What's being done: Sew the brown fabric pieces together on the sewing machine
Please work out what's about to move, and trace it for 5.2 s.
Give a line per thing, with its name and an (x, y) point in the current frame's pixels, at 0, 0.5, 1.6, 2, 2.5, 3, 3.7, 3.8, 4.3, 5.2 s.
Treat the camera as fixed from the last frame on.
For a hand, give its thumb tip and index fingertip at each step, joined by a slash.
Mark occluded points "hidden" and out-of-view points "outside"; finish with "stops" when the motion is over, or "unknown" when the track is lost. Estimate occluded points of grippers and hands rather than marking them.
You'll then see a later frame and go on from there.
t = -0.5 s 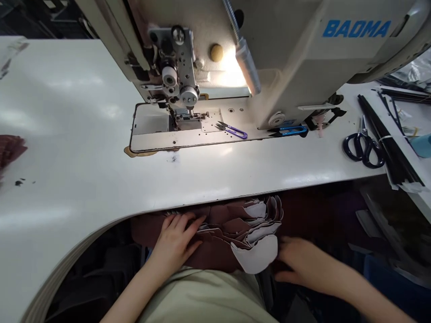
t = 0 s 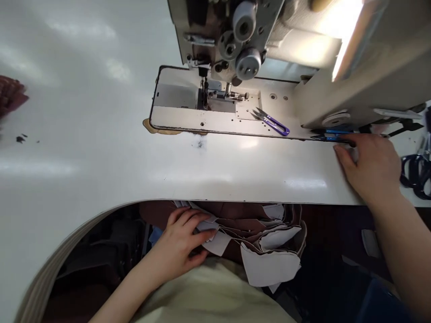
stack of brown fabric pieces with white backing: (236, 238) (237, 238) (236, 247) (237, 249) (240, 249) (243, 253) (243, 253) (244, 252) (240, 250) (241, 247)
blue thread snips: (333, 136) (335, 145) (282, 263) (277, 250) (285, 252) (283, 241) (283, 246) (283, 244) (281, 216) (267, 211)
left hand: (204, 242)/(214, 234) (211, 237)/(211, 234) (210, 253)/(229, 245) (220, 250)/(230, 234) (222, 253)/(229, 239) (228, 262)/(243, 237) (225, 266)/(243, 248) (224, 268)/(242, 249) (224, 272)/(241, 250) (218, 218)/(224, 206)
right hand: (334, 144)/(339, 137) (339, 150)/(340, 145) (269, 237)/(262, 240) (269, 252)/(258, 241) (270, 249)/(260, 238) (275, 241)/(277, 242) (273, 248)/(275, 247) (275, 247)/(277, 246) (273, 222)/(273, 216) (265, 213)/(261, 209)

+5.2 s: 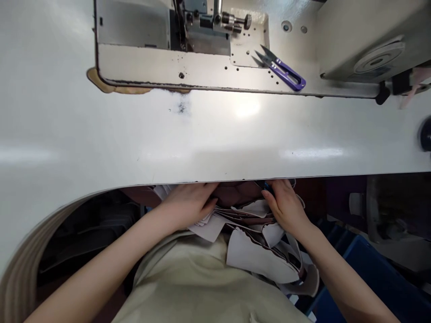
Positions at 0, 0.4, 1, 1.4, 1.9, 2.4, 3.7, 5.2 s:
stack of brown fabric pieces with white backing: (239, 224) (238, 218) (247, 223) (253, 219) (246, 222) (246, 223) (242, 223) (250, 228)
blue thread snips: (267, 188) (269, 206) (279, 219) (288, 204) (262, 190) (259, 191) (269, 222) (256, 200)
left hand: (213, 198)/(219, 185) (221, 185)/(219, 182) (223, 204)/(231, 182) (231, 193)/(241, 180) (220, 197)/(239, 196) (220, 198)/(237, 197) (239, 177)/(243, 172) (230, 208)/(235, 194)
right hand: (264, 190)/(260, 185) (267, 214)/(261, 204) (283, 228)/(271, 212) (292, 208)/(282, 200) (263, 194)/(264, 200) (258, 193)/(260, 196) (267, 218)/(264, 204) (260, 206)/(259, 201)

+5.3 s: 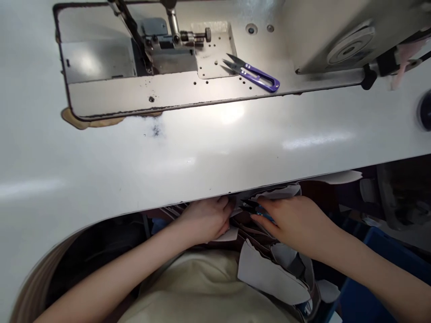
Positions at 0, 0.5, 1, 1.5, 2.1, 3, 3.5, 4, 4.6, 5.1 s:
blue thread snips: (257, 210) (245, 208) (246, 210) (252, 211) (249, 209) (255, 200) (269, 202) (258, 197) (264, 194) (256, 199)
left hand: (228, 219)/(230, 204) (226, 219)/(233, 203) (228, 220)/(230, 211) (233, 203)/(242, 197) (233, 205)/(234, 207) (241, 216)/(237, 215) (229, 198)/(233, 187) (233, 200)/(241, 187) (224, 220)/(227, 209) (224, 222)/(231, 205)
right hand: (257, 214)/(260, 209) (270, 222)/(263, 219) (262, 220)/(265, 219) (257, 216)/(267, 216) (258, 216)/(265, 215) (254, 203)/(257, 193) (266, 207)/(273, 203) (253, 196)/(252, 190) (260, 197)/(255, 185) (252, 203)/(250, 193)

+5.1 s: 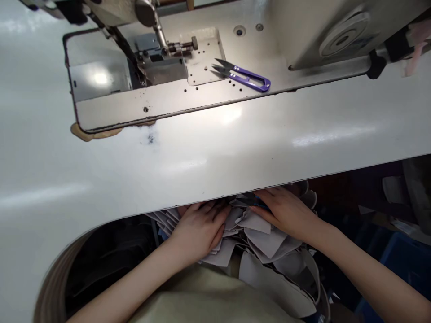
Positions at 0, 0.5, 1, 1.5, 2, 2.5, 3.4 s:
blue thread snips: (255, 202) (247, 211) (243, 204) (247, 206) (261, 230) (273, 226) (279, 224)
left hand: (223, 225)/(231, 208) (222, 227)/(231, 213) (222, 228)/(230, 216) (220, 227)/(228, 220) unknown
right hand: (250, 206)/(249, 195) (246, 216)/(248, 212) (243, 207)/(247, 205) (244, 212)/(241, 197) (257, 233)/(259, 220) (273, 231)/(268, 218) (276, 229)/(269, 216)

